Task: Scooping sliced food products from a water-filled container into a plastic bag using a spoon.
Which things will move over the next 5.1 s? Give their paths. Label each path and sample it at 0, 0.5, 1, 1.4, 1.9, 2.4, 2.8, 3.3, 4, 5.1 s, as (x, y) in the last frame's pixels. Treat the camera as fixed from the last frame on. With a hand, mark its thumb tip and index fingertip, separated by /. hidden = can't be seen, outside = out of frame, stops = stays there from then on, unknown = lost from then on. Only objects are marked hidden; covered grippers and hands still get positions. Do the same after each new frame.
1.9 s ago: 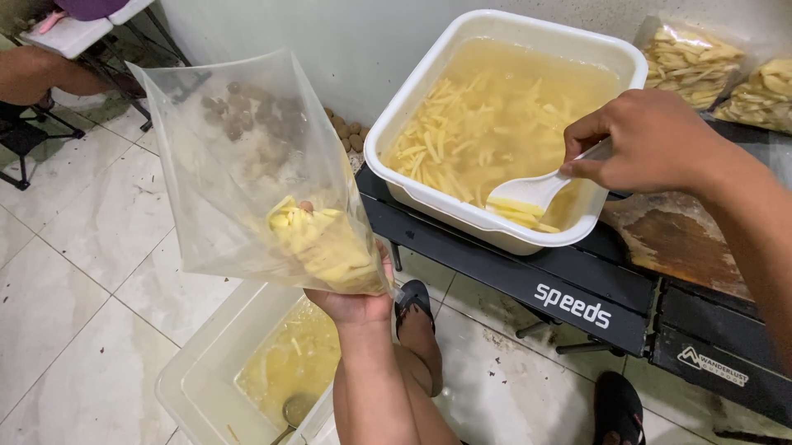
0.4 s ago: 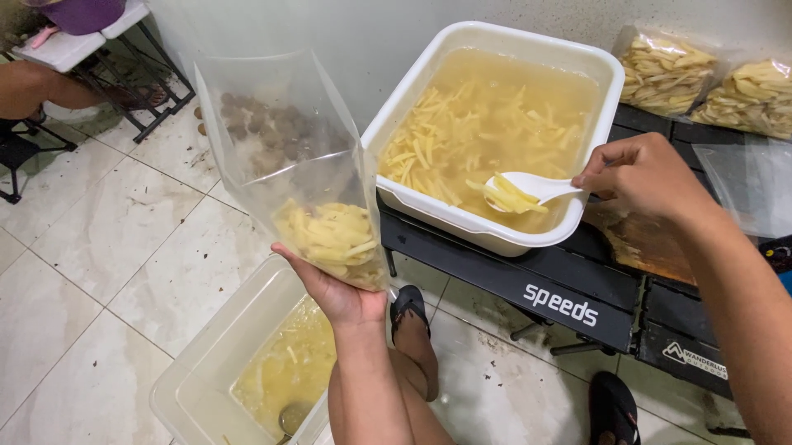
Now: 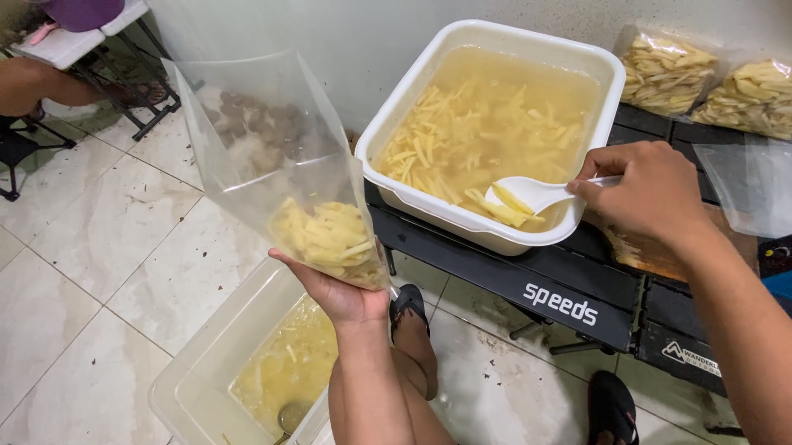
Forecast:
clear plastic bag of potato strips: (285, 176) (276, 179) (278, 177) (281, 176) (276, 176) (278, 176) (283, 175) (280, 177) (314, 172) (328, 170)
white plastic spoon: (544, 194) (541, 183) (508, 172) (476, 173) (493, 165) (523, 169) (521, 190) (522, 190) (537, 189) (545, 184)
left hand: (274, 253)/(305, 201) (291, 254)/(320, 220) (291, 250)/(319, 222) (296, 248)/(321, 222) (292, 251)/(319, 225) (295, 254)/(320, 221) (298, 252)/(321, 221) (294, 252)/(322, 219) (306, 238)/(328, 201) (302, 238)/(328, 195)
right hand: (578, 184)/(582, 192) (562, 174)/(570, 175) (531, 169)/(535, 173) (490, 171)/(497, 176) (519, 158)/(518, 166) (543, 158)/(556, 168) (539, 180)/(547, 190) (544, 181)/(554, 192) (561, 181)/(566, 191) (573, 175)/(578, 185)

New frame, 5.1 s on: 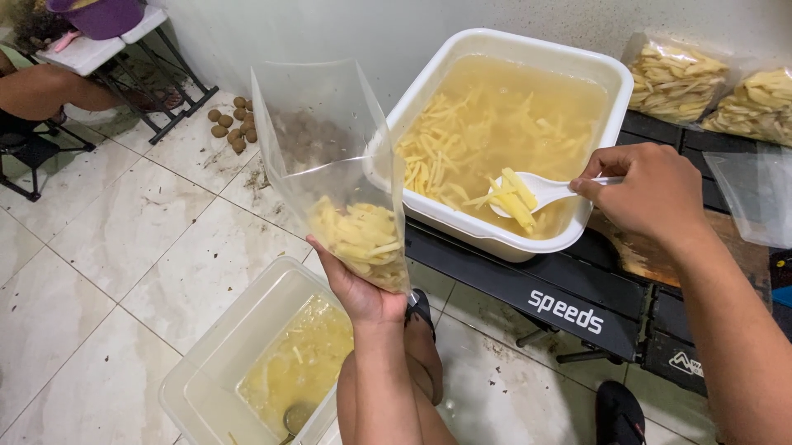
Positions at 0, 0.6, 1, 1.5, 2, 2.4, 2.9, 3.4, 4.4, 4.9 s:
white plastic spoon: (552, 190) (554, 190) (560, 187) (564, 186) (554, 204) (543, 200) (543, 191) (548, 189) (535, 202) (546, 188)
spoonful of potato strips: hidden hidden hidden hidden (512, 211) (498, 207) (495, 196) (500, 192) (486, 206) (499, 187)
right hand: (580, 182)/(585, 192) (581, 181)/(588, 193) (590, 177)/(596, 190) (590, 177)/(603, 194) (577, 195)/(580, 205) (565, 193)/(570, 204) (565, 187)/(573, 199) (574, 184)/(574, 192) (554, 196)/(561, 203) (570, 184)/(575, 193)

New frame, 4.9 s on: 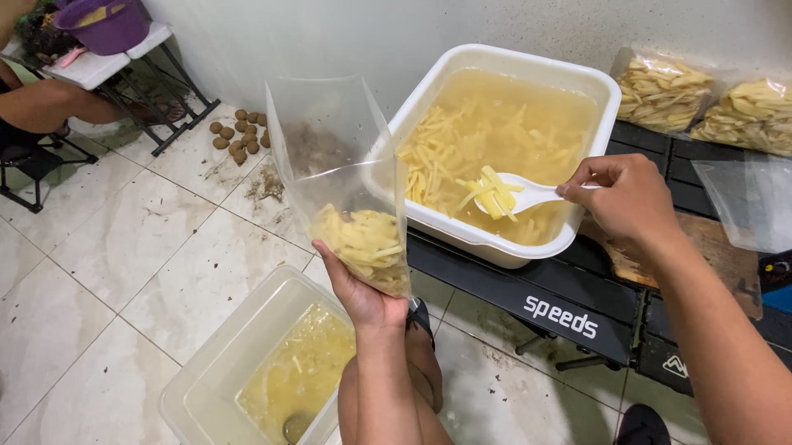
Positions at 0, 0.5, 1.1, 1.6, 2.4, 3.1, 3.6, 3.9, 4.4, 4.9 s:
clear plastic bag of potato strips: (345, 185) (360, 182) (439, 190) (484, 189) (498, 202) (480, 206) (487, 204) stops
white plastic spoon: (538, 194) (559, 184) (597, 192) (673, 150) (638, 159) (491, 207) (495, 193) (500, 192) (512, 174) (522, 191)
spoonful of potato strips: (493, 194) (510, 181) (547, 190) (610, 147) (561, 167) (442, 232) (437, 237) hidden hidden hidden
left hand: (316, 246)/(342, 205) (326, 242)/(352, 200) (383, 244)/(386, 199) (437, 239)/(403, 202) (452, 253)/(422, 213) (422, 245)/(411, 223) (424, 249)/(440, 215) (437, 255)/(444, 219) (438, 256)/(442, 216) (430, 253)/(444, 213)
right hand: (561, 190)/(566, 199) (586, 181)/(590, 191) (623, 185)/(627, 202) (728, 147)/(722, 155) (684, 145)/(689, 163) (532, 200)/(522, 195) (519, 165)/(529, 169) (517, 155)/(520, 169) (539, 127)/(539, 154) (573, 156)/(561, 162)

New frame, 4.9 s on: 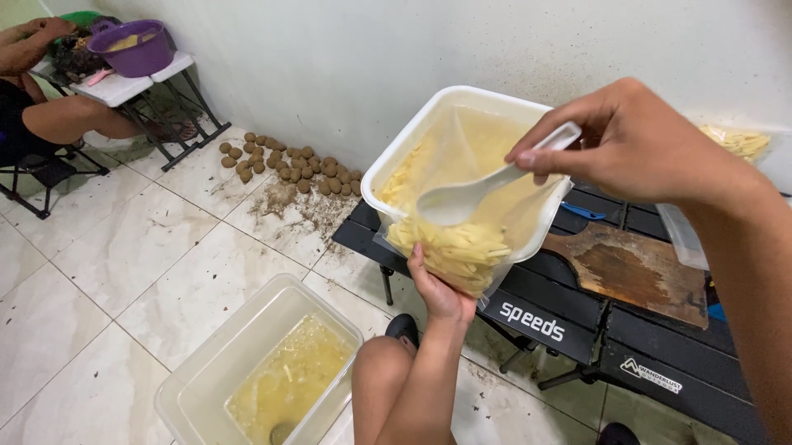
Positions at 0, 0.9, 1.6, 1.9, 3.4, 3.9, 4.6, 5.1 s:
clear plastic bag of potato strips: (468, 208) (472, 200) (433, 187) (437, 184) (441, 186) (432, 187) (440, 190) (444, 192)
white plastic spoon: (483, 187) (620, 149) (693, 258) (704, 271) (660, 293) (667, 295) (659, 295) (657, 296)
left hand: (415, 247)/(430, 217) (420, 238)/(431, 216) (405, 241)/(399, 211) (415, 234)/(424, 205) (459, 238)/(425, 208) (450, 236)/(421, 209) (456, 235)/(404, 212) (457, 234)/(405, 211)
right hand: (517, 161)/(510, 166) (713, 160)/(691, 147) (785, 291)/(751, 275) (773, 316)/(745, 294) (713, 332)/(692, 313) (713, 336)/(694, 318) (707, 334)/(688, 317) (704, 333)/(685, 318)

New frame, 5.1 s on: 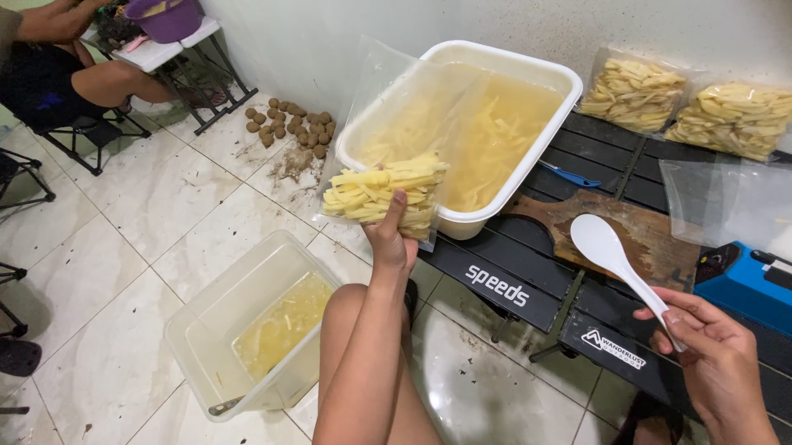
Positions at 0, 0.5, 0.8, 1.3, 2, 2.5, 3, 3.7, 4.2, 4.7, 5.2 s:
clear plastic bag of potato strips: (396, 148) (397, 148) (399, 148) (398, 148) (399, 147) (384, 147) (333, 153) (304, 147) (299, 158) stops
white plastic spoon: (622, 268) (618, 268) (620, 269) (620, 270) (620, 271) (625, 273) (598, 223) (410, 159) (473, 102) (471, 115) (470, 128)
left hand: (401, 191)/(362, 169) (402, 191)/(365, 168) (401, 190)/(363, 168) (401, 191)/(365, 167) (401, 190)/(368, 167) (388, 191)/(367, 173) (304, 201)/(330, 171) (260, 186)/(299, 168) (276, 192)/(311, 176) (302, 190)/(333, 180) (307, 199)/(335, 188)
right hand: (663, 308)/(651, 292) (659, 309)/(646, 291) (660, 311)/(648, 294) (659, 309)/(646, 293) (656, 311)/(645, 293) (659, 311)/(647, 296) (619, 245)/(616, 233) (428, 149)/(427, 155) (506, 102)/(503, 110) (506, 125)/(499, 124) (497, 114)/(491, 127)

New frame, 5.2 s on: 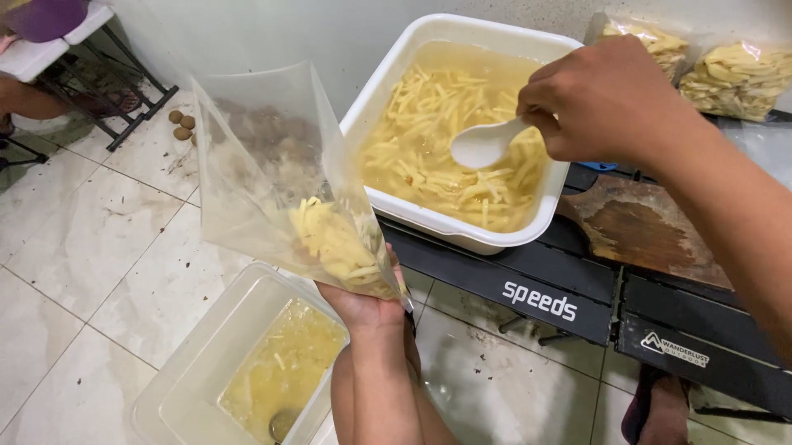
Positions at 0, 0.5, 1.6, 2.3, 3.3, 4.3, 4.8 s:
clear plastic bag of potato strips: (290, 188) (295, 190) (296, 186) (308, 189) (309, 188) (313, 186) (300, 190)
white plastic spoon: (505, 132) (493, 140) (483, 161) (520, 164) (531, 155) (501, 192) (516, 178)
right hand: (544, 113)/(532, 128) (548, 135)/(538, 141) (516, 146)/(512, 165) (552, 149)/(540, 159) (576, 134)/(560, 141) (526, 180)/(526, 185) (547, 166)/(542, 171)

